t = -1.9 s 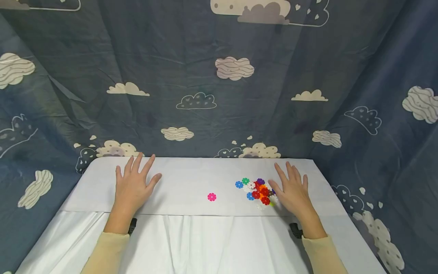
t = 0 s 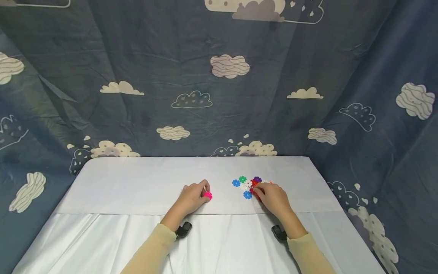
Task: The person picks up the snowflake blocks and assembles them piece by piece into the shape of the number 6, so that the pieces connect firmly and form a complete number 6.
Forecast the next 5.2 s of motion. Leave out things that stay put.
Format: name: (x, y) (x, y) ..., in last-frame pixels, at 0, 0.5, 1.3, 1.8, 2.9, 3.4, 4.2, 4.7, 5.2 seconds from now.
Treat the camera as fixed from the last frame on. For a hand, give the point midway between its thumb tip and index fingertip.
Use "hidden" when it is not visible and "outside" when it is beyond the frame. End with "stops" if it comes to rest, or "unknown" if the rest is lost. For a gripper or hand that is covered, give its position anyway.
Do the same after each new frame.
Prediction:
pink snowflake block: (208, 196) (214, 187) (214, 187) (215, 190) (209, 198) (208, 196) (207, 193) stops
red snowflake block: (253, 190) (241, 184) (222, 188) (221, 189) (215, 195) (215, 196) (216, 195) (215, 190) (218, 193)
white snowflake block: (248, 183) (248, 183) (248, 183) (248, 183) (248, 183) (248, 183) (247, 182) (229, 189) (224, 192)
left hand: (216, 194) (220, 185) (219, 184) (221, 186) (227, 197) (223, 197) (221, 194) (220, 190) (222, 192)
right hand: (260, 188) (249, 185) (230, 189) (229, 190) (223, 196) (255, 178) (254, 179) (236, 189) (231, 193)

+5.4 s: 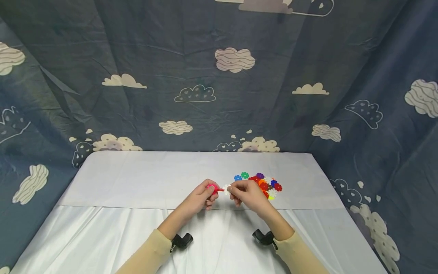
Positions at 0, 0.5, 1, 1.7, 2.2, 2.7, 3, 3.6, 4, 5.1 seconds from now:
pink snowflake block: (211, 187) (211, 189) (217, 210) (212, 205) (213, 205) (216, 209) (216, 209) (217, 209) (217, 211) (215, 217)
red snowflake block: (220, 190) (220, 192) (219, 194) (217, 197) (217, 197) (220, 200) (219, 201) (221, 201) (221, 202) hidden
white snowflake block: (227, 189) (225, 190) (224, 194) (215, 190) (215, 190) (219, 193) (219, 193) (220, 193) (220, 195) hidden
blue snowflake block: hidden hidden hidden (249, 189) (244, 187) (229, 188) (227, 189) (228, 189) (225, 192) (222, 193)
left hand: (223, 187) (224, 189) (230, 199) (224, 192) (223, 192) (226, 195) stops
right hand: (233, 190) (232, 192) (231, 191) (255, 188) (250, 188) (235, 190) (234, 190) (235, 191) (233, 192) (243, 176)

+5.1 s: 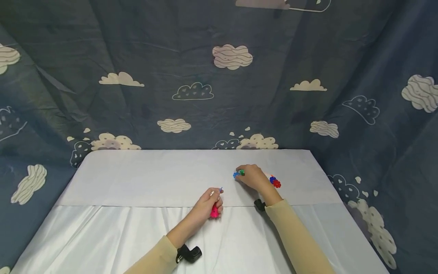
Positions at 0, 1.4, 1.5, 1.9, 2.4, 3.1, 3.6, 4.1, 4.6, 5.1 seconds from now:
pink snowflake block: (214, 214) (213, 214) (213, 214) (214, 212) (210, 216) (208, 215) (209, 215) (209, 216) (214, 220) (205, 223)
white snowflake block: hidden (212, 194) (212, 194) (212, 193) (211, 197) (210, 202) (210, 201) (210, 202) (211, 205) hidden
blue snowflake block: (221, 190) hidden hidden hidden hidden hidden hidden hidden (213, 198) hidden
blue snowflake block: (237, 174) (223, 187) (223, 187) (222, 186) (219, 191) (216, 189) (216, 188) (217, 189) (217, 191) (212, 192)
green snowflake block: (242, 173) (242, 173) (242, 173) (242, 173) (242, 173) (244, 172) (228, 185) (225, 188) (225, 189) (223, 192)
right hand: (242, 173) (232, 187) (231, 187) (230, 187) (228, 189) (250, 172) (234, 186) (230, 190) (230, 190) (235, 187)

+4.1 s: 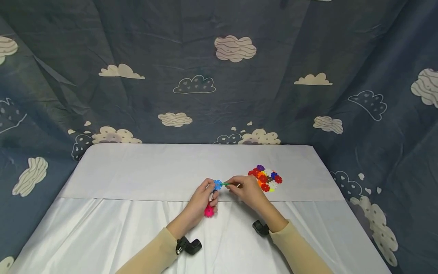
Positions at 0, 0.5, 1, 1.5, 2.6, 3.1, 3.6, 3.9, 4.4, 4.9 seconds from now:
pink snowflake block: (209, 212) (214, 215) (206, 218) (204, 218) (204, 215) (204, 215) (210, 218) (215, 221) (224, 217) (230, 214)
red snowflake block: hidden (212, 208) hidden hidden hidden hidden (209, 211) (212, 214) (219, 213) (223, 211)
white snowflake block: (211, 197) (212, 200) hidden hidden hidden hidden (209, 204) (209, 207) (213, 208) (216, 208)
blue snowflake block: hidden (214, 194) hidden hidden hidden hidden hidden (211, 199) stops
blue snowflake block: (218, 185) (218, 187) (213, 188) (213, 188) (211, 185) (211, 185) (211, 187) (212, 191) (213, 198) (211, 195)
green snowflake block: (226, 184) (226, 185) (224, 187) (223, 188) (221, 185) (221, 185) (222, 187) (222, 189) (218, 189) (213, 188)
red snowflake block: (252, 174) (252, 174) (252, 174) (247, 176) (228, 182) (226, 185) (225, 185) (225, 185) (218, 181) (216, 181)
right hand: (232, 185) (231, 186) (236, 182) (258, 177) (233, 180) (232, 183) (231, 182) (231, 180) (242, 173) (260, 179)

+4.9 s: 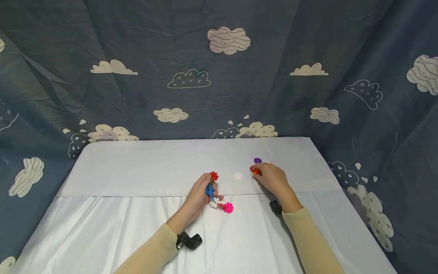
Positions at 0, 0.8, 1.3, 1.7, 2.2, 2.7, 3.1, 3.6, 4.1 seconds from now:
pink snowflake block: (229, 208) (230, 209) (230, 210) (230, 210) (231, 211) (233, 215) stops
red snowflake block: (222, 205) (223, 208) (222, 208) (222, 208) (224, 210) (225, 213) stops
white snowflake block: (215, 202) (216, 206) (215, 207) (215, 206) (217, 207) (218, 211) stops
blue snowflake block: (211, 196) (212, 199) (213, 200) (212, 199) (214, 201) (215, 204) stops
blue snowflake block: (209, 190) (210, 192) (211, 194) (211, 193) (212, 195) (214, 198) stops
green snowflake block: (211, 183) (211, 185) (211, 186) (211, 186) (212, 188) (215, 191) (215, 193) (215, 194) hidden
red snowflake block: (214, 176) (212, 178) (212, 179) (213, 179) (214, 179) (217, 183) (217, 184) (218, 186) (211, 183)
dark red snowflake block: hidden hidden (269, 172) (268, 171) (236, 172) (224, 179) (224, 180) (223, 181) (219, 179)
left hand: (219, 178) (219, 179) (219, 180) (219, 180) (220, 180) (223, 183) (222, 185) (227, 183) (227, 181)
right hand: (258, 172) (265, 170) (273, 169) (272, 173) (245, 172) (232, 179) (229, 181) (229, 179) (258, 166)

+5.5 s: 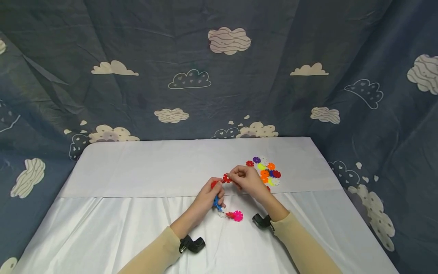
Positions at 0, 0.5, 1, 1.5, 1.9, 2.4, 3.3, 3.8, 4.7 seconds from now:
blue snowflake block: (216, 202) (214, 204) (211, 205) (211, 205) (211, 204) (211, 204) (209, 207) stops
dark red snowflake block: (220, 181) (217, 181) (214, 181) (214, 182) (216, 185) (215, 185) (208, 186) stops
red snowflake block: (227, 178) (223, 179) (221, 179) (221, 179) (220, 178) (220, 179) (216, 179) stops
white snowflake block: (239, 176) (239, 176) (239, 176) (239, 177) (233, 176) (228, 178) (225, 180) (221, 178) (221, 178)
red snowflake block: (268, 189) (268, 189) (268, 189) (268, 189) (268, 189) (268, 189) (268, 189) (266, 188) (231, 177)
right hand: (234, 175) (230, 177) (256, 169) (246, 176) (241, 176) (235, 178) (232, 180) (270, 189) (241, 178)

